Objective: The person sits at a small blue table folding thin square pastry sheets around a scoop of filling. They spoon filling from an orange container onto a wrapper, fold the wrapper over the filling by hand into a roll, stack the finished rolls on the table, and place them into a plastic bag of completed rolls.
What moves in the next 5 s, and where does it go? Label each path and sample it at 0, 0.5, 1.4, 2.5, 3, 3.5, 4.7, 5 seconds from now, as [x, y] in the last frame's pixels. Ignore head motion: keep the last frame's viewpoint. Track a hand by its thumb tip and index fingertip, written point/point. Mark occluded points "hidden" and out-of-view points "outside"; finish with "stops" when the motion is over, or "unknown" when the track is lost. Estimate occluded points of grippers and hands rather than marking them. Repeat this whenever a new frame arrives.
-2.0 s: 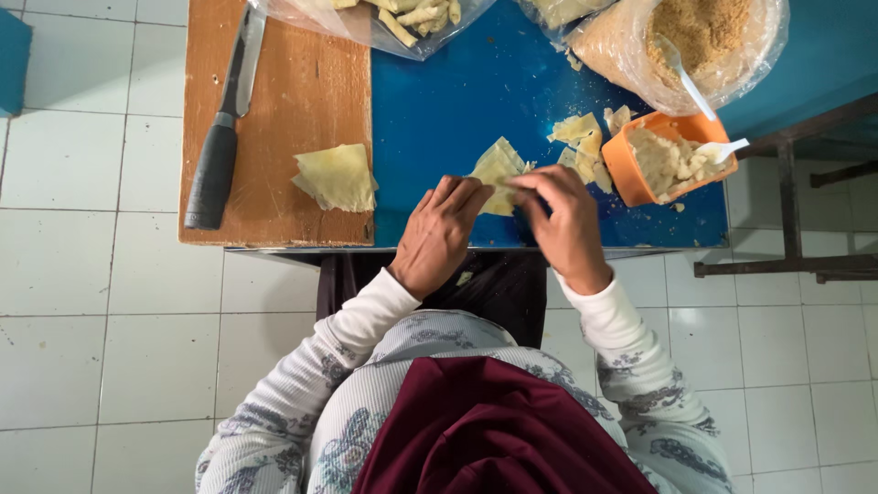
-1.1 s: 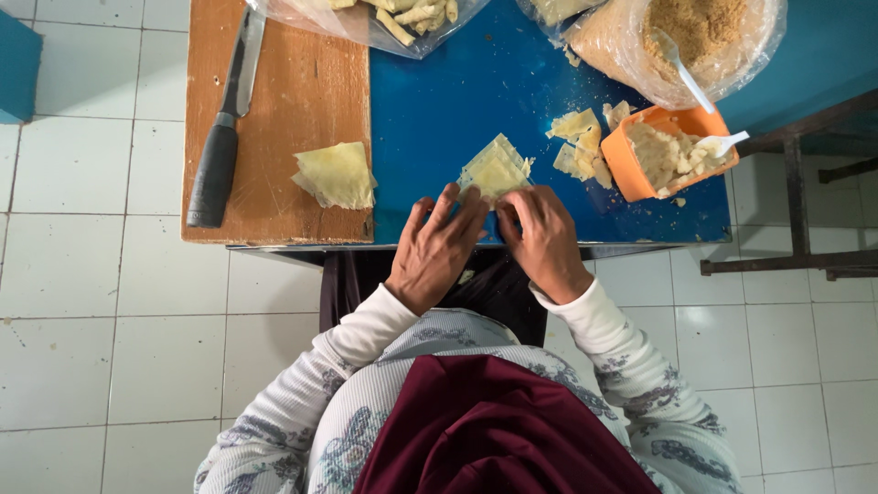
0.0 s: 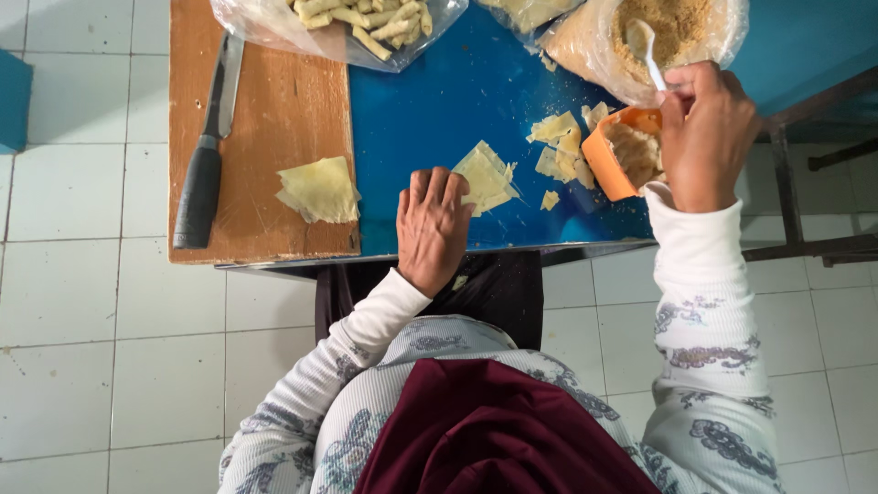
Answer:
white plastic spoon with brown crumbs: [652, 63] [657, 59] [503, 181] [592, 123] [667, 53] stops
left hand: [468, 208]/[462, 190] [459, 209]/[437, 204] [460, 202]/[448, 203] [480, 222]/[467, 190] [486, 221]/[489, 182] [493, 225]/[495, 183] [485, 225]/[463, 171] [477, 207]/[474, 191]
right hand: [665, 90]/[672, 79] [697, 77]/[686, 66] [547, 180]/[536, 174] [647, 155]/[643, 154] [522, 195]/[521, 184] [510, 199]/[517, 196] [497, 208]/[490, 190] [496, 194]/[494, 186]

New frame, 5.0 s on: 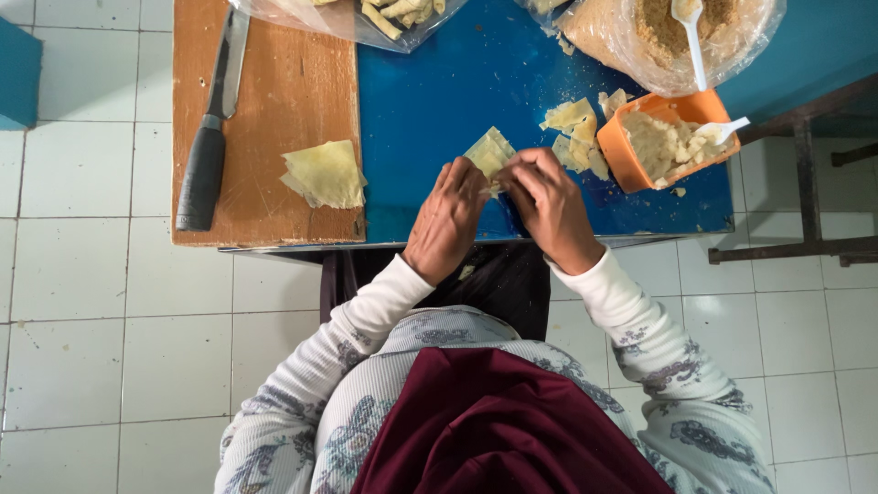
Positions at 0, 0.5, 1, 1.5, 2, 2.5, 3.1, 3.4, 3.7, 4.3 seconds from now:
left hand: [486, 196]/[483, 179] [479, 177]/[473, 177] [474, 196]/[477, 176] [472, 179]/[472, 183] [478, 180]/[476, 174] [479, 190]/[480, 173] [479, 182]/[478, 164] [480, 175]/[480, 154] [476, 163]/[480, 148] [479, 208]/[487, 174]
right hand: [506, 183]/[504, 175] [502, 183]/[490, 170] [489, 194]/[490, 161] [492, 189]/[496, 179] [488, 180]/[495, 171] [491, 181]/[495, 172] [492, 177]/[498, 166] [498, 171]/[500, 160] [512, 178]/[500, 160] [494, 164]/[483, 140]

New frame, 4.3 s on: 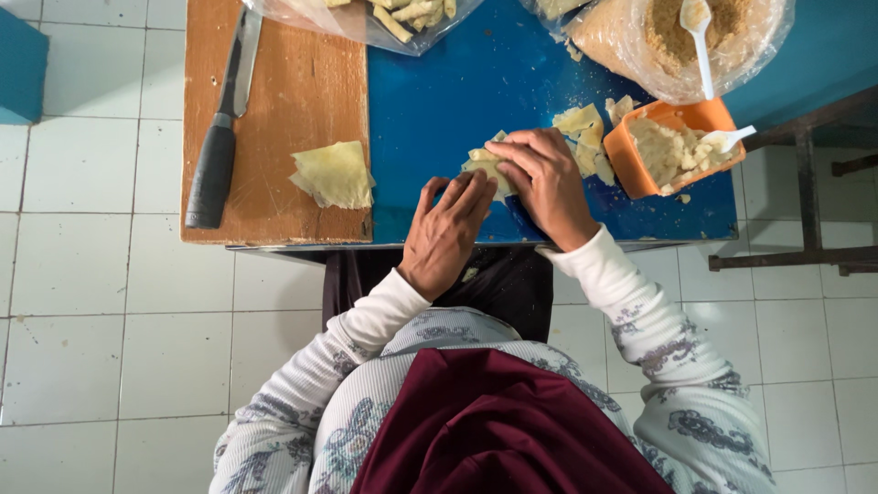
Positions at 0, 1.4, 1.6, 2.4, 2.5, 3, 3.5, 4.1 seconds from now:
thin pale yellow pastry wrapper: [486, 155] [501, 183] [504, 189] [505, 192] [505, 191] [498, 196] [506, 204] [479, 145]
left hand: [484, 211]/[492, 177] [504, 195]/[499, 172] [504, 194]/[503, 181] [508, 199]/[505, 187] [505, 199]/[501, 184] [501, 204]/[504, 188] [501, 214]/[507, 194] [463, 210]/[437, 182]
right hand: [499, 167]/[489, 143] [525, 168]/[516, 172] [571, 170]/[565, 164] [563, 198]/[573, 181] [530, 213]/[538, 191] [510, 209]/[520, 200] [511, 216]/[526, 197] [492, 135]/[496, 130]

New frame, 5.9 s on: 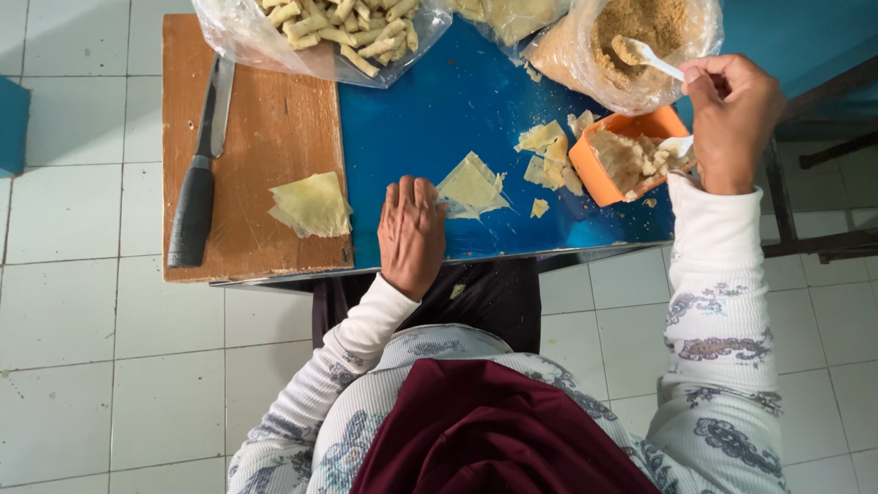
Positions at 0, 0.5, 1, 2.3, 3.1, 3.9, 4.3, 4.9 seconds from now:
white plastic spoon with brown crumbs: [654, 62] [516, 166] [494, 195] [630, 76] stops
left hand: [441, 203]/[430, 190] [442, 196]/[434, 197] [451, 195]/[443, 183] [473, 227]/[466, 186] [470, 225]/[466, 190] [453, 216]/[453, 194] [460, 186]/[462, 186] [462, 209]/[465, 188]
right hand: [692, 74]/[688, 64] [558, 166]/[553, 164] [523, 196]/[526, 191] [498, 206]/[507, 192] [486, 208]/[481, 199] [475, 197]/[478, 190] stops

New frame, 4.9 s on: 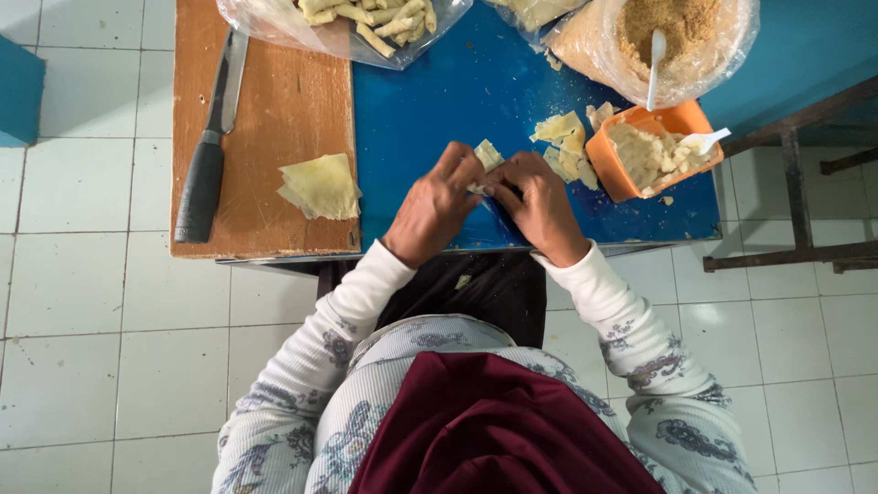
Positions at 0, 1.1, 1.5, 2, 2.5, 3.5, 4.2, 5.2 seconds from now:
white plastic spoon with brown crumbs: [654, 67] [654, 67] [654, 67] [654, 67] [654, 67] [664, 68] [663, 75] [523, 155]
thin pale yellow pastry wrapper: [480, 182] [484, 178] [483, 177] [479, 155] [479, 150] hidden hidden hidden
left hand: [472, 198]/[477, 178] [471, 185]/[476, 167] [480, 175]/[475, 163] [474, 206]/[480, 175] [494, 222]/[505, 186] [499, 229]/[512, 193] [492, 231]/[508, 197] [457, 185]/[445, 172]
right hand: [488, 186]/[491, 180] [488, 184]/[492, 171] [497, 181]/[493, 165] [515, 166]/[486, 137] [487, 157]/[474, 121] [659, 100]/[671, 78] [696, 89]/[688, 81] [562, 165]/[555, 156]

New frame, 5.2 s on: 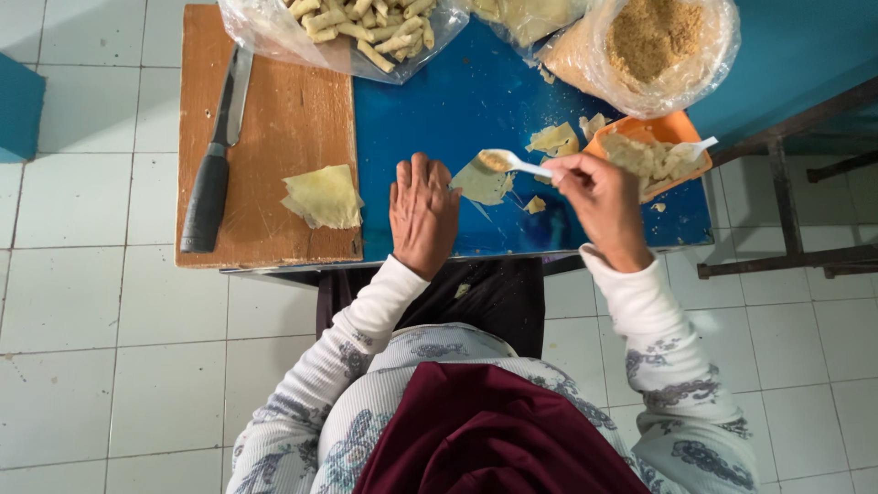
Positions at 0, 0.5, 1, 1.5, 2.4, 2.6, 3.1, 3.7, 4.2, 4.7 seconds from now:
white plastic spoon with brown crumbs: [519, 165] [504, 187] [633, 111] [651, 81] stops
left hand: [455, 194]/[443, 182] [451, 188]/[444, 176] [458, 178]/[456, 178] [456, 187]/[457, 170] [478, 187]/[475, 164] [484, 207]/[476, 173] [478, 179]/[474, 176] [480, 188]/[475, 177] [480, 177]/[473, 172] [476, 170]/[473, 164]
right hand: [557, 174]/[550, 165] [540, 194]/[538, 186] [663, 148]/[656, 137] [548, 177]/[531, 159] [508, 191]/[503, 175] [503, 206]/[503, 186] [502, 174]/[505, 169] [492, 184]/[495, 174] [493, 180]/[494, 170] [510, 179]/[494, 161]

